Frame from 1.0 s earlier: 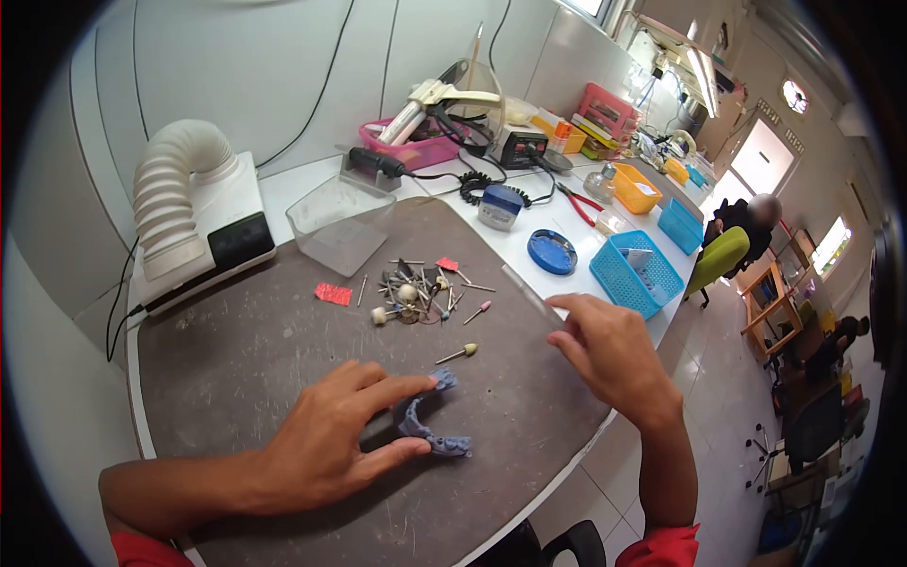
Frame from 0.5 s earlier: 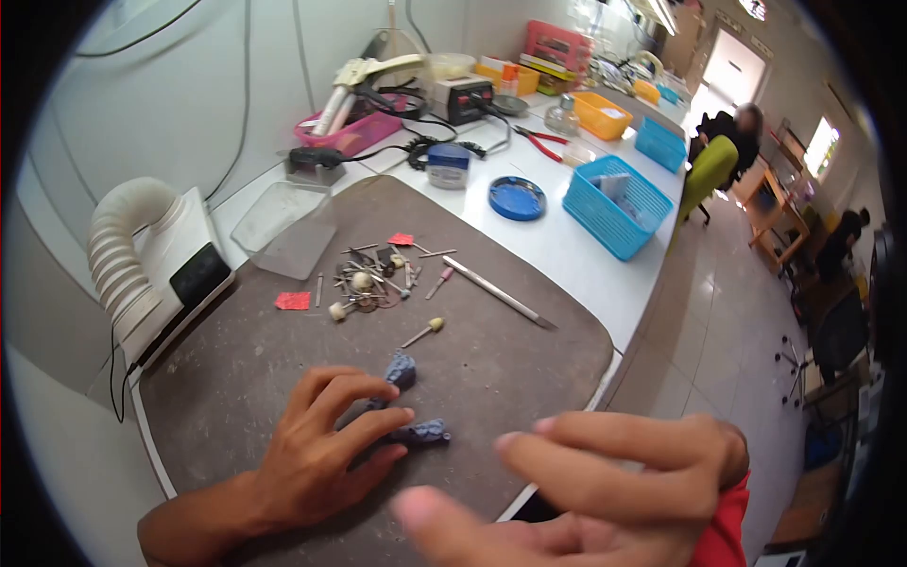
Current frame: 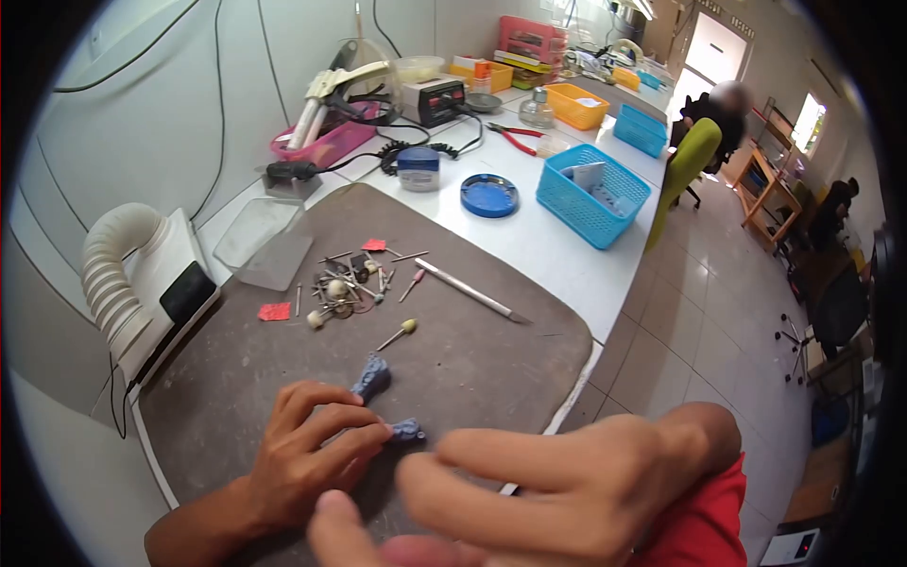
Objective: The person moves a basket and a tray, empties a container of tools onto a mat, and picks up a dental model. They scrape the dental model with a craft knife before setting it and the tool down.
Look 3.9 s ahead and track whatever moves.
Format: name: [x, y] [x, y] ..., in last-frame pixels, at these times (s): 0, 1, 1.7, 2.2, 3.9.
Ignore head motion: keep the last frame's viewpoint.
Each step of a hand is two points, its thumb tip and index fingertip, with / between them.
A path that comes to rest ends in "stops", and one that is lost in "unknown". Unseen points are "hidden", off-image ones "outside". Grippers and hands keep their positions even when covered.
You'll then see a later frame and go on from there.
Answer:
blue dental model: [366, 408] [357, 412] [345, 416] [350, 411] [331, 430]
left hand: [369, 454]/[385, 433] [368, 447]/[359, 434] [352, 445]/[354, 434] [360, 449]/[359, 426] outside
right hand: [363, 566]/[335, 523] outside outside/[746, 552] [687, 223]/[683, 217] [644, 185]/[637, 182]

